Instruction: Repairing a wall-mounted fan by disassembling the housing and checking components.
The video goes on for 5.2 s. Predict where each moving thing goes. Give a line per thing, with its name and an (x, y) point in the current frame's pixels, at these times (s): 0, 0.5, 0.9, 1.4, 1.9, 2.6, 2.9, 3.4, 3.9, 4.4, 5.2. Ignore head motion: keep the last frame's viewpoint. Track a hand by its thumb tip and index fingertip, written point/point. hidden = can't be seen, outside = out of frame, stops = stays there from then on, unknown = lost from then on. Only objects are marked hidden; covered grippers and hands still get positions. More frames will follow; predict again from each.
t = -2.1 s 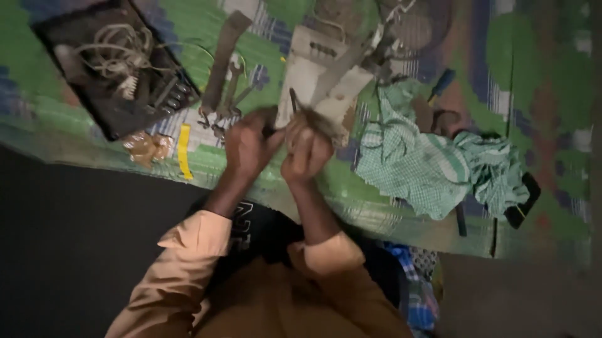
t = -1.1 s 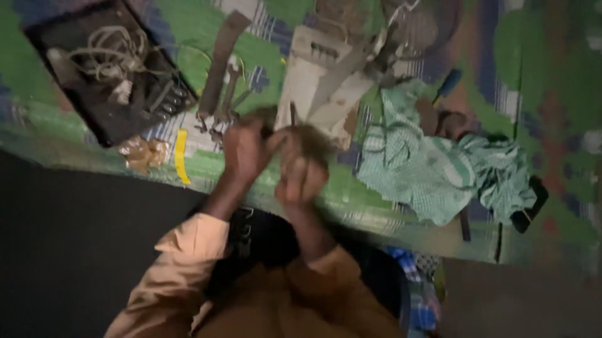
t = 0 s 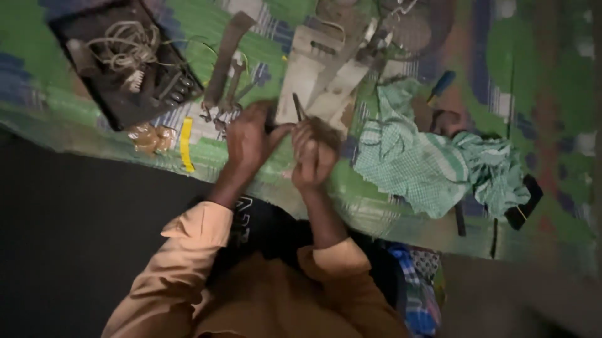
black-handled metal file: (302, 116) (362, 187) (396, 226) (401, 214) (390, 211) (390, 213) (386, 214) (388, 215) (384, 210) (416, 224) (359, 135)
green and white checked cloth: (435, 164) (435, 164) (435, 164) (445, 170) (419, 182) (420, 172) (417, 177) (414, 171) (431, 171) (439, 176) (431, 179)
left hand: (290, 132)/(274, 107) (290, 170)/(279, 132) (334, 215)/(332, 180) (407, 111)/(406, 81) (233, 124)/(219, 118) (282, 138)/(284, 114) (268, 139)/(267, 116) (290, 117)/(302, 80) (320, 169)/(332, 158) (360, 186)/(371, 160) (321, 136)/(311, 97)
right hand: (316, 148)/(306, 161) (440, 216)/(413, 216) (470, 252)/(445, 245) (431, 197)/(434, 196) (433, 198)/(428, 195) (426, 194)/(421, 195) (422, 194)/(418, 195) (421, 198)/(416, 199) (414, 195)/(420, 193) (482, 238)/(470, 229) (393, 131)/(392, 136)

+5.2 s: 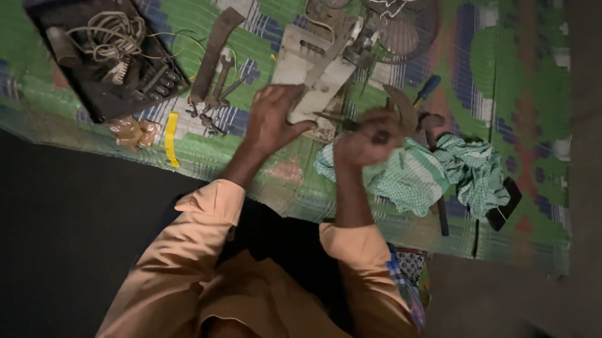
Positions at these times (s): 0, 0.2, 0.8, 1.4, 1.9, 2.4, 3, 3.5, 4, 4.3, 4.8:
black-handled metal file: (348, 124) (345, 120) (350, 119) (346, 121) (355, 126) (352, 127) (362, 133) (339, 131) (319, 146) (295, 148) (291, 137)
left hand: (310, 126)/(301, 86) (310, 126)/(300, 85) (310, 122)/(300, 85) (311, 122)/(301, 87) (301, 112)/(298, 84) (302, 113)/(297, 83) (301, 116)/(300, 84) (296, 117)/(298, 86) (297, 117)/(299, 85) (287, 104)/(297, 68) (317, 101)/(311, 54)
right hand: (381, 120)/(380, 125) (365, 109)/(369, 109) (345, 121)/(358, 110) (339, 123)/(347, 115) (372, 127)/(369, 122) (351, 127)/(366, 121) (344, 128)/(361, 124) (332, 128)/(339, 126) (313, 134)/(317, 135) (304, 132)/(304, 132) (303, 129)/(297, 118)

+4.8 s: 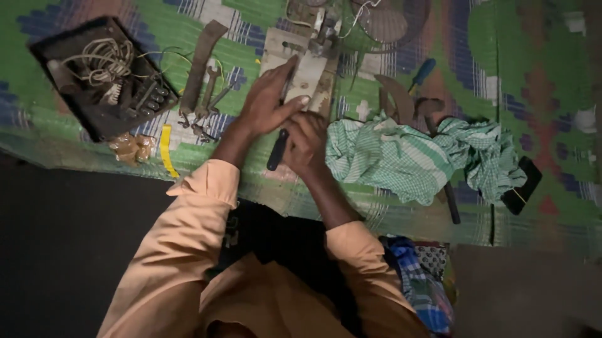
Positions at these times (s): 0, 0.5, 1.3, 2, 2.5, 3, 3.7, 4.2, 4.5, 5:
black-handled metal file: (281, 139) (287, 136) (294, 140) (291, 148) (295, 148) (294, 153) (321, 157) (314, 145) (314, 140) (290, 119)
left hand: (304, 101)/(293, 55) (310, 103)/(294, 56) (307, 104)/(289, 55) (302, 90)/(291, 56) (290, 82)/(290, 62) (292, 83)/(290, 65) (300, 97)/(290, 63) (303, 99)/(294, 62) (304, 97)/(294, 62) (299, 106)/(291, 59)
right hand: (293, 129)/(285, 120) (263, 172)/(284, 118) (283, 179)/(297, 154) (280, 162)/(286, 150) (288, 153)/(289, 149) (288, 162)/(285, 158) (326, 179)/(318, 170) (318, 169)/(310, 159) (316, 160)/(311, 151) (272, 130)/(269, 122)

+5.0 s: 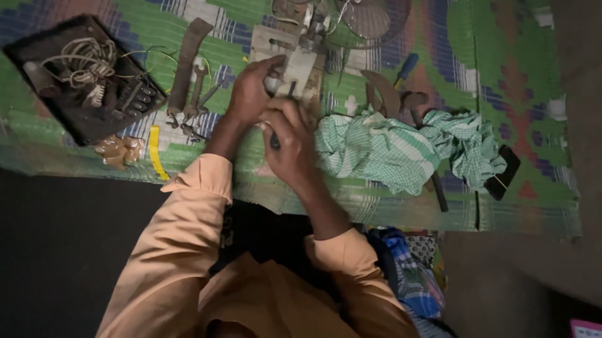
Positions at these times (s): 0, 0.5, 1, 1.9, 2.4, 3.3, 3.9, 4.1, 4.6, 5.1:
black-handled metal file: (283, 115) (282, 124) (284, 119) (294, 111) (289, 115) (289, 113) (298, 167) (291, 164) (286, 141) (280, 133)
left hand: (289, 102)/(279, 55) (293, 109)/(281, 56) (289, 102)/(278, 54) (300, 78)/(292, 31) (307, 88)/(292, 31) (294, 88)/(285, 48) (293, 135)/(274, 61) (292, 131)/(275, 63) (280, 120)/(274, 64) (295, 82)/(288, 44)
right hand: (265, 127)/(262, 119) (262, 138)/(264, 133) (266, 126)/(267, 117) (278, 111)/(277, 104) (276, 116)/(275, 108) (273, 107)/(274, 103) (293, 173)/(289, 169) (279, 170)/(279, 166) (276, 143)/(275, 138) (271, 131)/(267, 125)

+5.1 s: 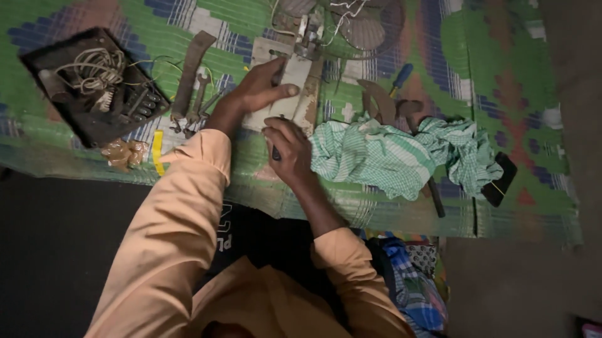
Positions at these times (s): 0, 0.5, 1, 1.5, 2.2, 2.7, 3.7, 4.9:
black-handled metal file: (278, 139) (276, 135) (277, 136) (273, 133) (276, 145) (341, 128) (317, 102) (355, 110)
left hand: (293, 92)/(287, 56) (291, 89)/(280, 60) (291, 88)/(278, 57) (294, 87)/(280, 56) (297, 90)/(286, 62) (301, 115)/(284, 61) (303, 117)/(286, 60) (287, 169)/(268, 136)
right hand: (270, 138)/(266, 131) (263, 144)/(269, 123) (264, 135)/(270, 128) (257, 132)/(267, 129) (261, 154)/(268, 153) (369, 129)/(368, 130) (347, 89)/(345, 80) (337, 120)/(350, 106)

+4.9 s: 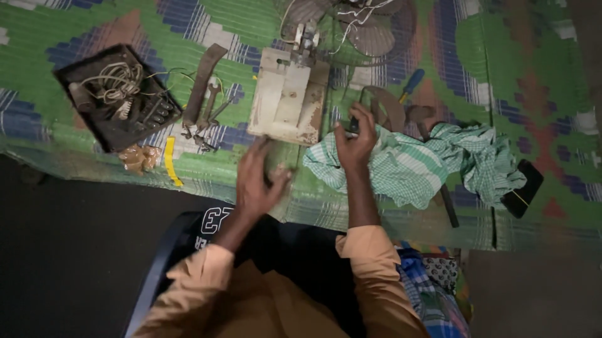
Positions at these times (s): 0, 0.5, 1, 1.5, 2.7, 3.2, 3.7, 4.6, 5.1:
black-handled metal file: (357, 115) (353, 118) (348, 117) (348, 119) stops
left hand: (287, 171)/(268, 139) (253, 119)/(229, 84) (268, 230)/(270, 219) (250, 211)/(250, 196) (184, 142)/(185, 132) (209, 143)/(203, 128) (197, 151)/(174, 135) (207, 145)/(183, 131) (222, 118)/(220, 105)
right hand: (339, 124)/(351, 110) (338, 122)/(348, 112) (336, 124)/(345, 115) (335, 124)/(344, 116) (336, 126)/(341, 120) stops

